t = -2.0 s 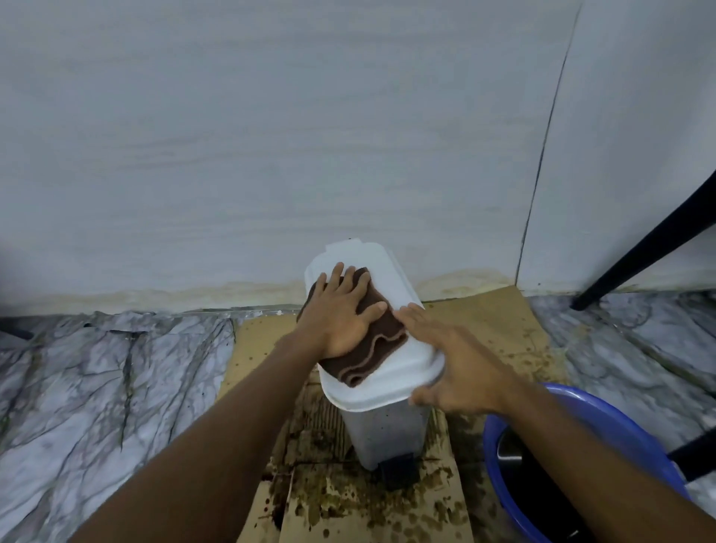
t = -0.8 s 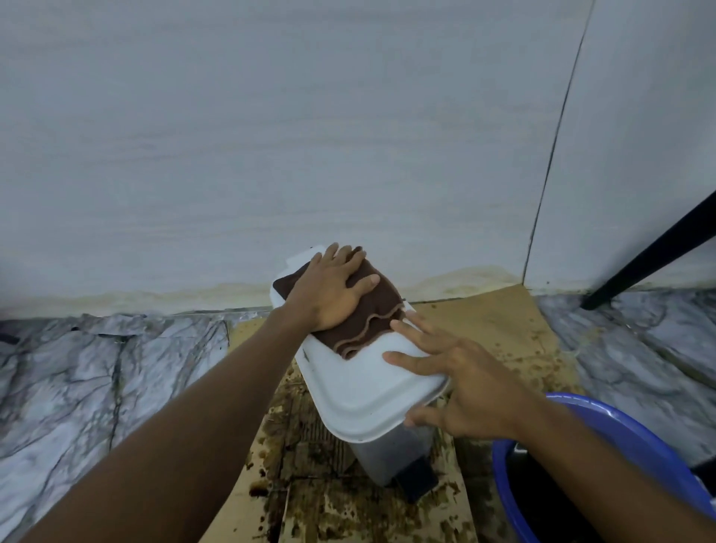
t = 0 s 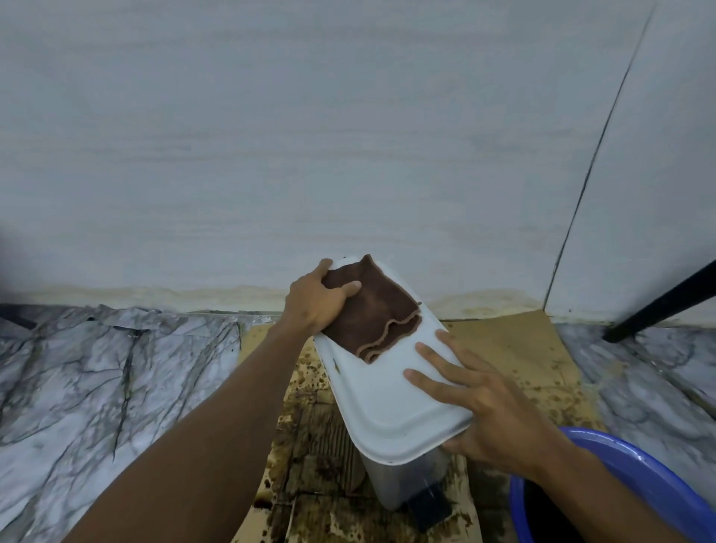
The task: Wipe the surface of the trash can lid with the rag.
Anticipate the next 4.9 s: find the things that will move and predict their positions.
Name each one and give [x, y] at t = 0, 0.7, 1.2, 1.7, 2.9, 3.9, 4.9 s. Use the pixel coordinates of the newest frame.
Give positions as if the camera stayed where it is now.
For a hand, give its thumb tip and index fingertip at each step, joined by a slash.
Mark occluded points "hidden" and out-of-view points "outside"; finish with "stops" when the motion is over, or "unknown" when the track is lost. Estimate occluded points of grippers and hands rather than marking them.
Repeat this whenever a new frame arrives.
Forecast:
brown rag: [367, 309] [317, 349] [333, 377] [386, 392] [381, 395] [295, 380] [286, 368]
gray pedal trash can with white lid: [394, 394] [358, 412] [358, 429] [372, 423] [371, 426] stops
left hand: [358, 280]/[332, 258] [300, 326]/[251, 316] [354, 386]/[347, 328] [417, 411]/[420, 348] [414, 414]/[421, 363] [322, 371]/[302, 331] [304, 350]/[269, 322]
right hand: [428, 436]/[407, 365] [440, 444]/[417, 343] [422, 465]/[409, 358] [441, 463]/[429, 335] [441, 467]/[433, 339] [439, 469]/[427, 339] [429, 471]/[422, 342]

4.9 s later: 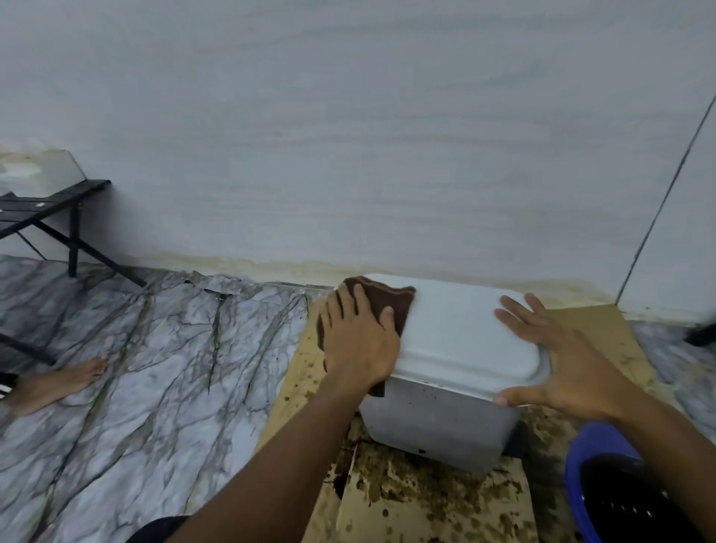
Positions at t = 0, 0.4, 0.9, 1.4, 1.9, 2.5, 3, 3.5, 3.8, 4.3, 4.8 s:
brown rag: [367, 320] [357, 307] [401, 319] [387, 330] [414, 338] [365, 332] [428, 352] [369, 335] [465, 359] [359, 329] [413, 338]
left hand: [385, 305]/[354, 281] [362, 282]/[331, 279] [437, 304]/[405, 273] [411, 338]/[406, 295] [446, 358]/[446, 306] [370, 346]/[379, 300] [463, 385]/[464, 325] [375, 364]/[375, 307] [502, 396]/[496, 331] [357, 342]/[364, 298] [435, 360]/[442, 311]
right hand: [497, 406]/[493, 306] [496, 407]/[491, 306] [498, 407]/[491, 307] [500, 406]/[494, 306] [498, 403]/[496, 306] [504, 406]/[496, 310] [513, 346]/[496, 310] [517, 342]/[496, 314] stops

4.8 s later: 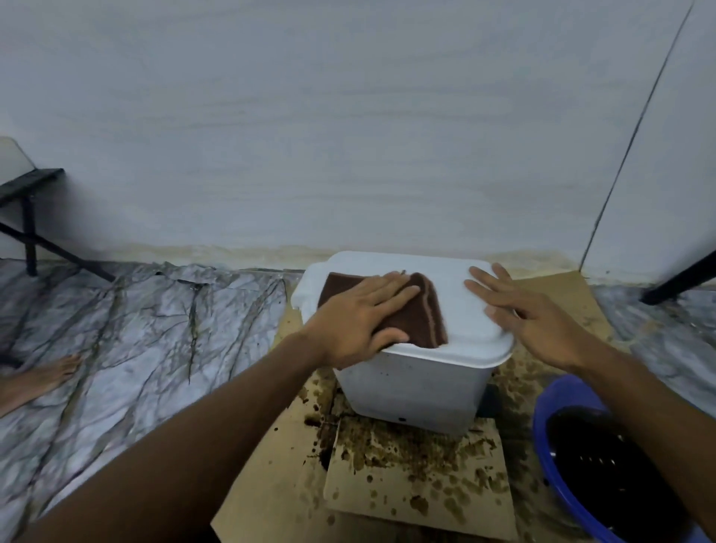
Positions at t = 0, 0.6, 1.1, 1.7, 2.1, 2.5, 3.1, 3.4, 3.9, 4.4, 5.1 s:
brown rag: [385, 309] [403, 309] [342, 286] [344, 308] [327, 307] [394, 310] [373, 312] [340, 309] [326, 302] [419, 318] [445, 313]
left hand: [406, 328]/[411, 281] [441, 325]/[430, 275] [357, 275]/[338, 249] [350, 320]/[353, 277] [321, 311]/[333, 275] [427, 324]/[420, 276] [408, 314]/[395, 282] [343, 319]/[353, 274] [320, 312]/[335, 276] [444, 335]/[444, 293] [492, 334]/[471, 286]

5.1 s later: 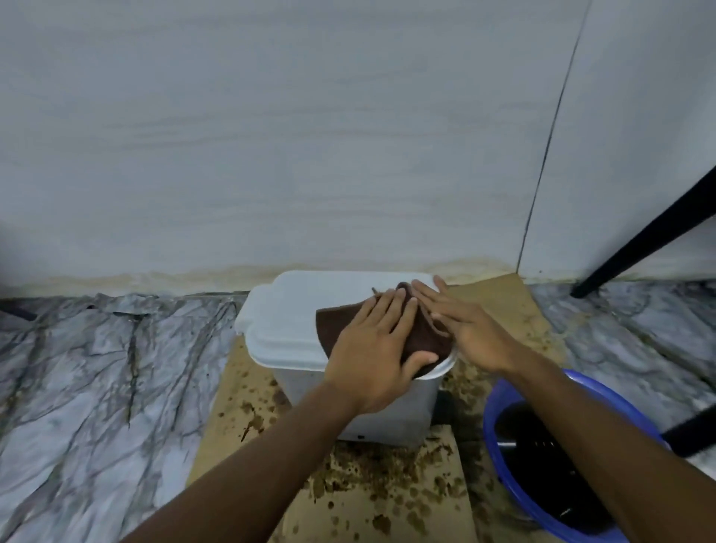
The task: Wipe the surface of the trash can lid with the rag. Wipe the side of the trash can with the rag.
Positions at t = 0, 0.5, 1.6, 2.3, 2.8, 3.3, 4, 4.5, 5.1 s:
brown rag: [386, 329] [306, 331] [315, 270] [340, 294] [353, 326] [387, 318] [394, 372] [395, 341] [394, 372]
gray pedal trash can with white lid: [352, 355] [362, 353] [358, 329] [365, 313] [366, 312] [365, 309] stops
left hand: [429, 346]/[410, 299] [341, 314]/[317, 288] [339, 260]/[329, 243] [360, 299]/[338, 271] [381, 337]/[367, 303] [410, 333]/[406, 298] [412, 397]/[429, 369] [420, 358]/[424, 324] [420, 396]/[435, 365]
right hand: [428, 314]/[410, 290] [425, 315]/[408, 289] [395, 289]/[396, 244] [400, 255]/[400, 227] [400, 251]/[400, 228] [402, 246]/[401, 227] [401, 242]/[402, 224] [406, 252]/[406, 222] [407, 252]/[407, 222]

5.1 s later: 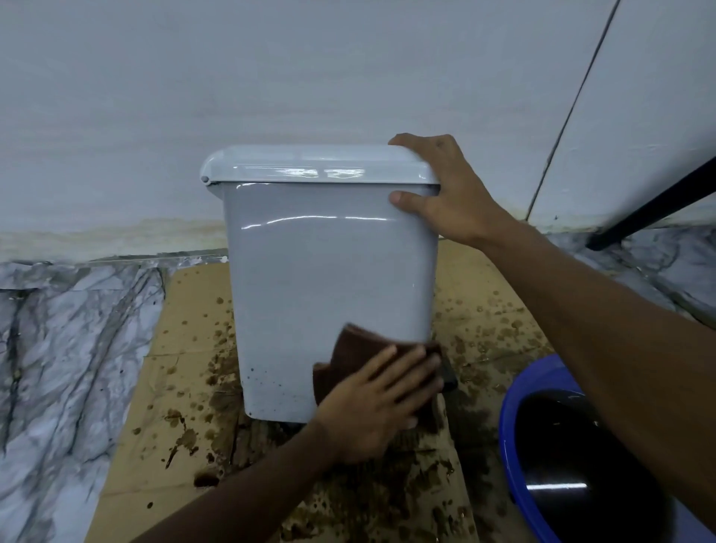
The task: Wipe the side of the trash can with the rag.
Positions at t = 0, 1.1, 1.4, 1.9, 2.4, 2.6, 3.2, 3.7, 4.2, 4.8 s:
brown rag: [375, 377] [297, 287] [322, 351] [277, 274] [331, 299] [285, 326] [290, 283] [318, 374] [370, 294] [377, 248]
left hand: [414, 410]/[435, 368] [325, 304]/[327, 254] [352, 372]/[352, 322] [299, 285]/[272, 241] [362, 303]/[340, 257] [308, 315]/[266, 288] [322, 285]/[296, 239] [351, 391]/[352, 343] [404, 312]/[399, 259] [429, 241]/[398, 194]
right hand: [394, 195]/[393, 143] [394, 194]/[391, 143] [394, 195]/[391, 143] [393, 196]/[389, 143] [393, 195]/[389, 143] [392, 195]/[388, 143] [393, 198]/[390, 144] [394, 198]/[394, 144] [402, 170]/[392, 142] [413, 170]/[392, 145]

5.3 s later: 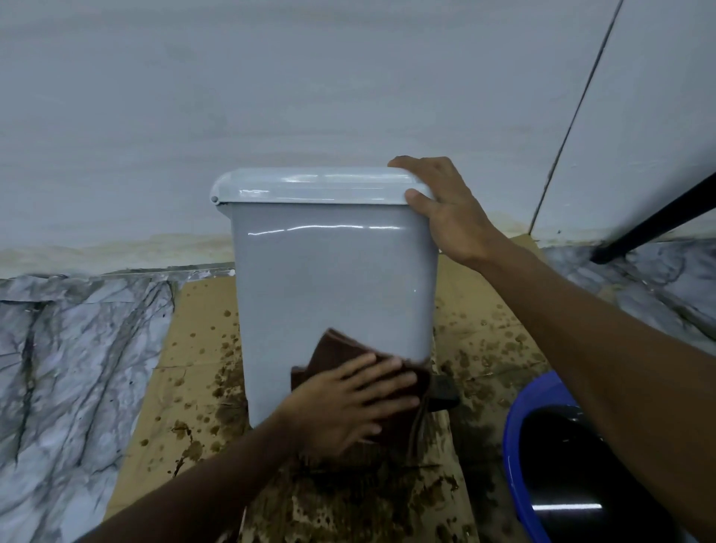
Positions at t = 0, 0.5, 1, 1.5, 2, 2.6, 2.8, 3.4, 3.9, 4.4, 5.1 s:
brown rag: [364, 390] [374, 409] [292, 328] [286, 342] [297, 278] [241, 298] [182, 306] [244, 298] [213, 290] [213, 268] [212, 303]
gray pedal trash can with white lid: [333, 302] [335, 301] [336, 303] [336, 304] [334, 310] [322, 337] [304, 360] [262, 436] [290, 432] [295, 416] [289, 428]
left hand: [382, 419]/[413, 386] [399, 442]/[425, 403] [314, 339]/[287, 299] [302, 333]/[263, 308] [326, 273]/[286, 240] [192, 280]/[212, 277] [113, 294]/[168, 268] [312, 302]/[329, 252] [237, 306]/[245, 243] [223, 268]/[226, 247] [231, 306]/[241, 248]
right hand: [410, 191]/[390, 166] [411, 193]/[393, 166] [408, 191]/[390, 165] [407, 193]/[389, 165] [406, 197]/[389, 168] [404, 234]/[385, 196] [404, 277]/[386, 230] [384, 370]/[377, 362] [363, 386]/[362, 316] [319, 425]/[342, 335] [336, 449]/[360, 301]

